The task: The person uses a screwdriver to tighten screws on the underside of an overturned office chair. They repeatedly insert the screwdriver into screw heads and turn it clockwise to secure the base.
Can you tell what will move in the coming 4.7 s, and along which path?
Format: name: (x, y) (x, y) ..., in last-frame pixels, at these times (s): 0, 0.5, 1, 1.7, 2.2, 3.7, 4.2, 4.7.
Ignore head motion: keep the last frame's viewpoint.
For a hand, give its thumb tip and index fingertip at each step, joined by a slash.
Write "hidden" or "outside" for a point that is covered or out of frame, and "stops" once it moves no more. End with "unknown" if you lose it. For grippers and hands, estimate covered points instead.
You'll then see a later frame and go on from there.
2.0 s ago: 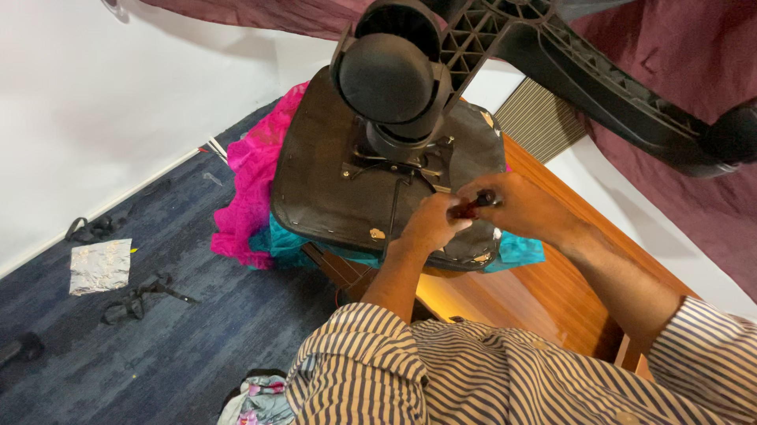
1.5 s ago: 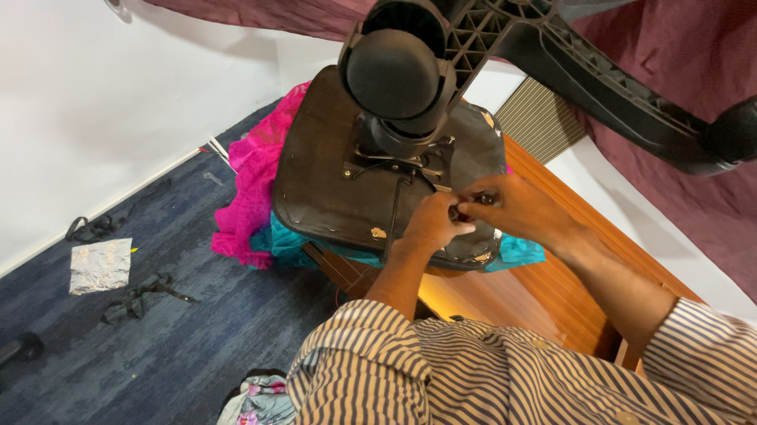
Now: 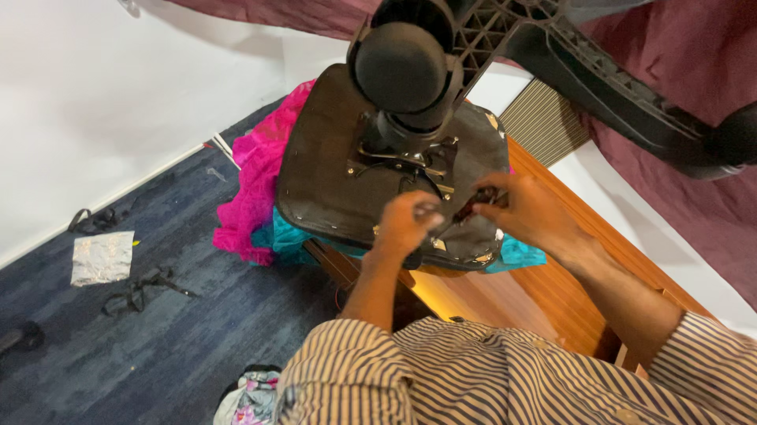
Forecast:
dark red-handled screwdriver: (470, 208) (423, 204) (420, 203) (415, 201) (412, 203) (418, 192) (421, 194) (415, 190)
left hand: (437, 222)/(436, 207) (391, 241)/(388, 218) (396, 249)/(391, 223) (394, 248)/(391, 227) (395, 240)/(391, 215) (430, 217)/(423, 196) (435, 202)/(426, 181) (428, 202)/(415, 183)
right hand: (476, 208)/(473, 189) (428, 207)/(426, 181) (425, 209)/(420, 185) (421, 206)/(418, 183) (422, 208)/(412, 198) (413, 194)/(415, 171) (421, 200)/(407, 188) (418, 187)/(426, 174)

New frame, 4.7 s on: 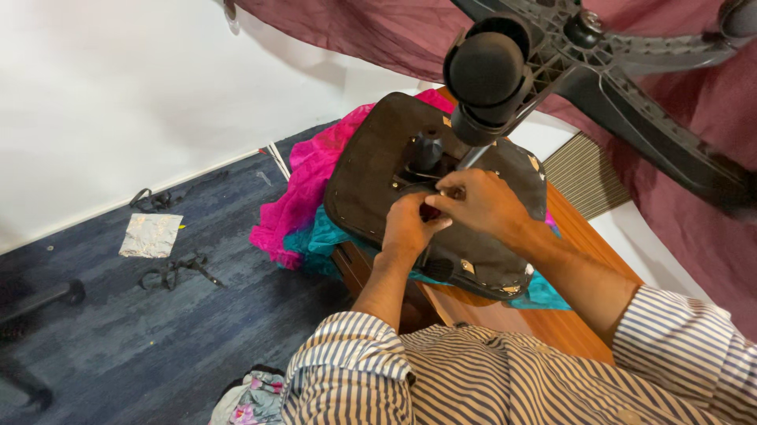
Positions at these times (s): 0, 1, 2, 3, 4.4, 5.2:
right hand: (438, 205)/(447, 195) (449, 216)/(435, 200) (450, 206)/(448, 194) (450, 200)/(441, 190) (446, 192)/(453, 201) (448, 192)/(453, 199)

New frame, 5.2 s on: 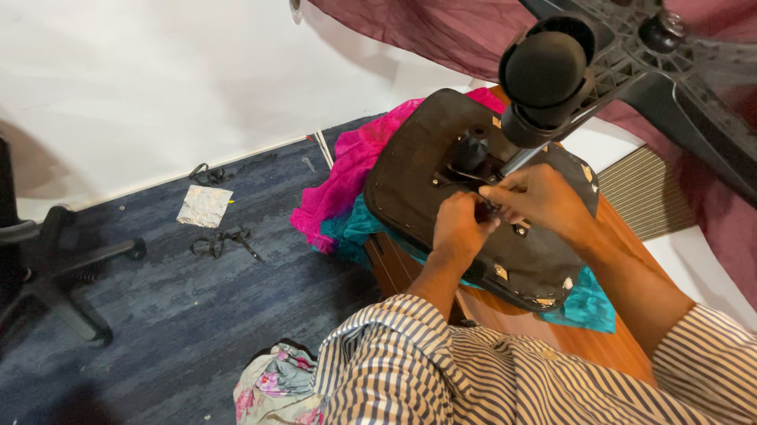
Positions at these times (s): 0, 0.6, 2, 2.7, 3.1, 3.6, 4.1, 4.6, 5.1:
dark red-handled screwdriver: (486, 208) (481, 204) (482, 206) (480, 203) (476, 216) (462, 228) (467, 219) (465, 231) (464, 226)
left hand: (494, 222)/(482, 204) (489, 216)/(481, 197) (492, 217)/(478, 199) (484, 217)/(475, 201) (482, 226)/(474, 214) (461, 239)/(450, 239) (465, 236)/(452, 237) (461, 244)/(455, 235) (465, 236)/(455, 234)
right hand: (489, 195)/(494, 202) (487, 206)/(481, 184) (491, 200)/(505, 203) (482, 185)/(500, 199) (485, 219)/(476, 208) (475, 238)/(462, 224) (465, 223)/(468, 226) (483, 244)/(465, 230) (458, 220)/(478, 237)

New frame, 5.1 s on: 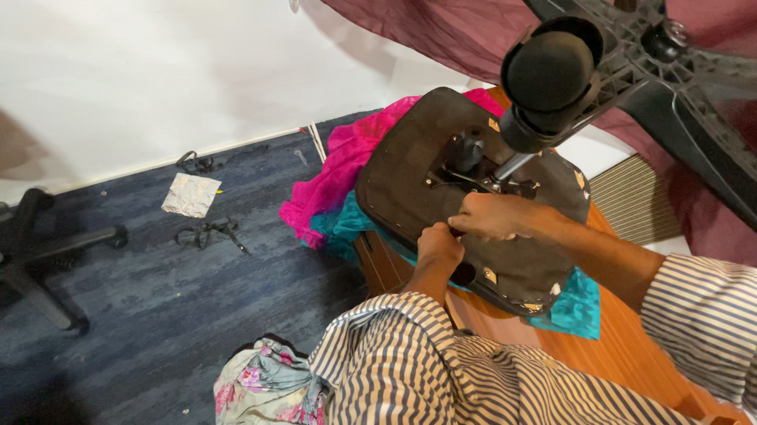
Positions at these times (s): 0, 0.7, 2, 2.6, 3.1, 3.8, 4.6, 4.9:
dark red-handled screwdriver: (458, 230) (462, 228) (461, 231) (463, 229) (469, 224) (465, 218) (473, 206) (473, 208)
left hand: (458, 241)/(448, 238) (456, 245)/(449, 238) (454, 249)/(445, 240) (458, 242)/(444, 236) (475, 233)/(468, 223) (474, 227)/(462, 222) (477, 222)/(467, 206) (480, 222)/(468, 207)
right hand: (453, 224)/(472, 242) (469, 235)/(462, 224) (464, 224)/(473, 241) (463, 238)/(472, 228) (464, 210)/(480, 229) (468, 214)/(479, 212) (485, 213)/(473, 195) (494, 208)/(477, 201)

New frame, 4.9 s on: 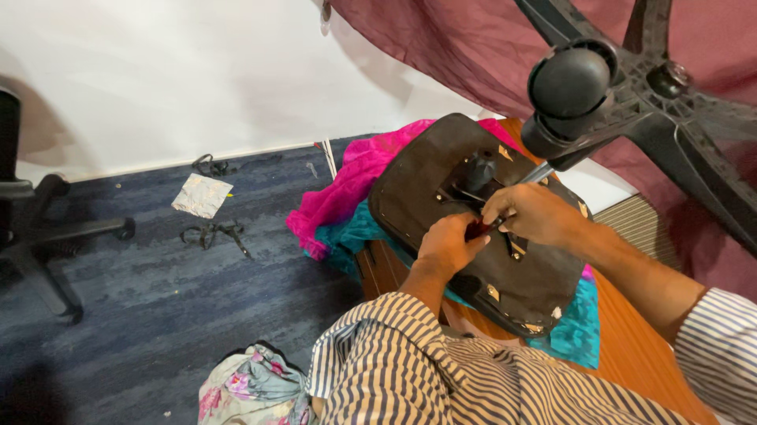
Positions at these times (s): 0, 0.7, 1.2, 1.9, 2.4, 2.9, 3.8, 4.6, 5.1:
dark red-handled screwdriver: (480, 227) (480, 226) (480, 227) (487, 231) (488, 239) (469, 244) (481, 235) stops
left hand: (486, 241)/(476, 226) (486, 236)/(479, 225) (488, 243)/(475, 223) (486, 246)/(484, 224) (490, 253)/(484, 239) (482, 254)/(475, 241) (488, 252)/(482, 231) (490, 255)/(486, 235) (487, 253)/(479, 237)
right hand: (501, 228)/(485, 219) (485, 200)/(511, 238) (478, 219)/(502, 242) (490, 233)/(487, 211) (488, 219)/(496, 243) (469, 234)/(478, 248) (493, 240)/(477, 227) (488, 244)/(476, 226) (497, 246)/(476, 231)

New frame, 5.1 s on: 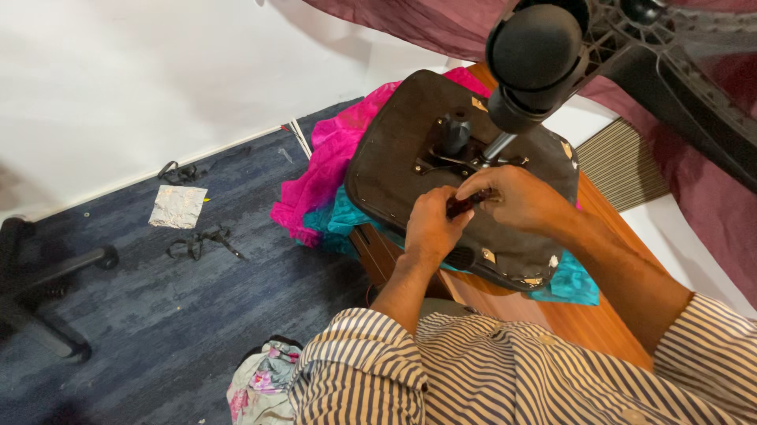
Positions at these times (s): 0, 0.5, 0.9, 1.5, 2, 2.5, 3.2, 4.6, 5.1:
dark red-handled screwdriver: (462, 204) (462, 202) (462, 200) (459, 198) (462, 198) (447, 209) (450, 211) (454, 215) (457, 203)
left hand: (472, 215)/(461, 199) (470, 208)/(467, 193) (471, 208)/(466, 191) (467, 211)/(458, 194) (466, 211)/(458, 195) (446, 232)/(434, 221) (438, 235)/(434, 229) (457, 226)/(442, 228) (448, 224)/(438, 222)
right hand: (480, 208)/(455, 196) (463, 203)/(456, 191) (462, 201)/(456, 187) (466, 188)/(482, 192) (469, 189)/(474, 194) (461, 215)/(459, 202) (481, 213)/(449, 205) (459, 213)/(463, 213) (466, 221)/(447, 190)

